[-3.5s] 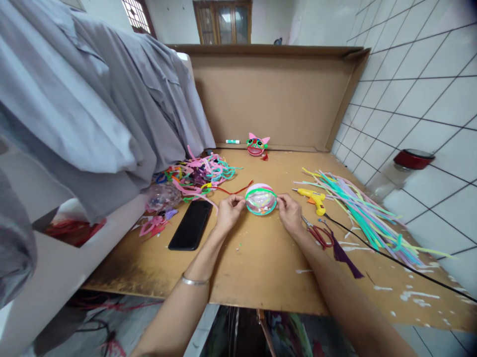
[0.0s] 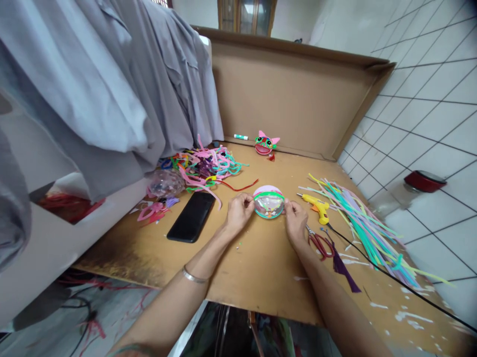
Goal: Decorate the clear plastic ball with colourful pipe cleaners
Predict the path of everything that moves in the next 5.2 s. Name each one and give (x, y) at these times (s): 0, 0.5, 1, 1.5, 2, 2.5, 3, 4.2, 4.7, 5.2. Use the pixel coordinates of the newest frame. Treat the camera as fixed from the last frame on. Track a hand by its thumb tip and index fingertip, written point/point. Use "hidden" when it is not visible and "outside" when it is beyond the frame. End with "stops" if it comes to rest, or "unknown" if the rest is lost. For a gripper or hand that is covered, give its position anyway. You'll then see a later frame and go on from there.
green pipe cleaner pair: (269, 194) (269, 195) (267, 194) (267, 194) (267, 194) (268, 196) (268, 198) (266, 186) (271, 179) (245, 187)
left hand: (252, 203)/(253, 205) (253, 204)/(252, 204) (252, 203)/(250, 202) (251, 203)/(249, 203) (251, 204)/(250, 204) (253, 205)/(253, 207) (254, 204)/(253, 206) (252, 198)/(254, 196) (256, 201)/(255, 191) (271, 204)/(264, 208)
right hand: (286, 200)/(284, 213) (285, 200)/(287, 209) (283, 202)/(286, 207) (282, 204)/(286, 206) (283, 202)/(284, 202) (284, 201)/(283, 207) (282, 200)/(286, 212) (285, 201)/(284, 201) (281, 201)/(283, 200) (270, 207)/(270, 207)

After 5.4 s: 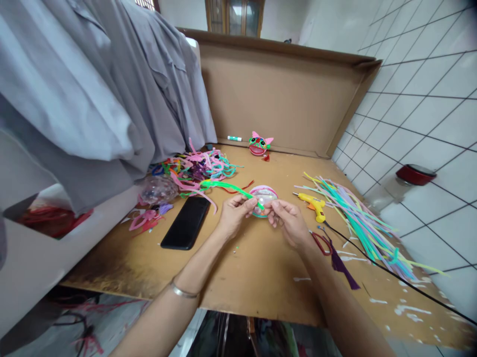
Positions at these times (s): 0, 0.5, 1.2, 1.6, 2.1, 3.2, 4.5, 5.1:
green pipe cleaner pair: (233, 188) (244, 189) (246, 185) (246, 189) (250, 188) (241, 225) (253, 197) (243, 194)
left hand: (259, 201)/(256, 204) (263, 203)/(259, 209) (263, 205)/(257, 210) (263, 206)/(260, 209) (263, 209)/(262, 210) (268, 217)/(264, 208) (263, 209)/(259, 204) (257, 203)/(251, 215)
right hand: (271, 203)/(265, 209) (265, 211)/(265, 217) (266, 210)/(267, 214) (265, 210)/(267, 216) (267, 210)/(269, 217) (269, 213)/(270, 219) (271, 213)/(272, 219) (269, 213)/(265, 217)

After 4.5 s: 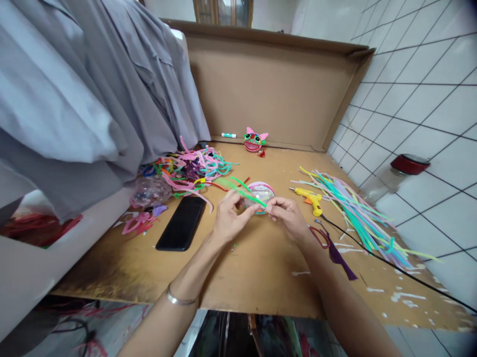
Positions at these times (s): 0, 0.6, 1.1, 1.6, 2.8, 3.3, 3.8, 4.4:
green pipe cleaner pair: (247, 194) (238, 191) (240, 204) (242, 207) (248, 217) (252, 200) (250, 200) (255, 203)
left hand: (258, 205)/(254, 201) (253, 200)/(247, 213) (258, 207)/(259, 210) (257, 205)/(259, 205) (261, 211)/(263, 210) (257, 200)/(254, 213) (254, 204)/(253, 208) (258, 202)/(256, 215)
right hand: (267, 209)/(268, 215) (265, 209)/(262, 214) (266, 197)/(265, 219) (264, 204)/(263, 212) (263, 200)/(268, 218) (266, 203)/(262, 212) (271, 193)/(272, 221) (266, 201)/(265, 216)

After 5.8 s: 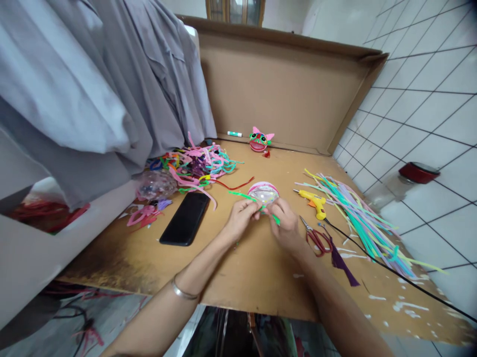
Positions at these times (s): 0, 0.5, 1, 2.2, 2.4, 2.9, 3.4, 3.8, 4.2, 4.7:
green pipe cleaner pair: (259, 203) (255, 199) (268, 205) (268, 203) (269, 202) (269, 209) (270, 211) (271, 205) (278, 206) (273, 202)
left hand: (261, 203)/(258, 217) (261, 201)/(260, 203) (265, 203)/(264, 213) (263, 201)/(261, 215) (264, 200)/(262, 212) (266, 211)/(270, 210) (264, 202)/(261, 215) (260, 205)/(263, 206) (263, 203)/(263, 214) (261, 200)/(261, 205)
right hand: (267, 209)/(265, 218) (278, 196)/(268, 219) (271, 201)/(270, 216) (270, 203)/(265, 214) (271, 201)/(267, 214) (271, 198)/(274, 221) (265, 207)/(269, 217) (277, 194)/(273, 225) (268, 203)/(268, 219) (277, 197)/(269, 224)

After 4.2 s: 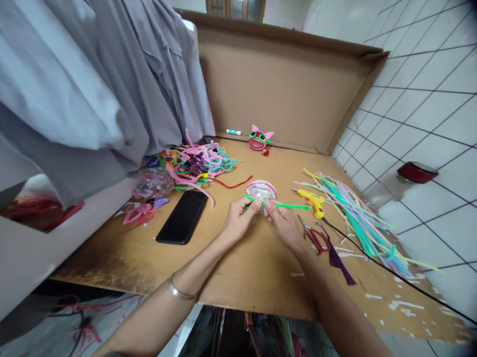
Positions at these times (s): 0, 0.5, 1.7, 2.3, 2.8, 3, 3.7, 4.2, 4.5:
green pipe cleaner pair: (277, 205) (271, 201) (277, 206) (279, 223) (278, 204) (283, 203) (288, 211) (283, 202) (283, 230)
left hand: (261, 202)/(261, 213) (258, 198)/(259, 204) (264, 211)/(266, 212) (264, 203)/(258, 213) (262, 208)/(268, 209) (263, 210)/(269, 208) (261, 198)/(254, 211) (265, 209)/(265, 212) (262, 198)/(256, 212)
right hand: (266, 202)/(266, 218) (275, 196)/(267, 223) (267, 196)/(271, 220) (264, 209)/(265, 216) (270, 196)/(270, 216) (269, 198)/(271, 213) (264, 205)/(262, 215) (266, 200)/(270, 216) (265, 207)/(264, 217)

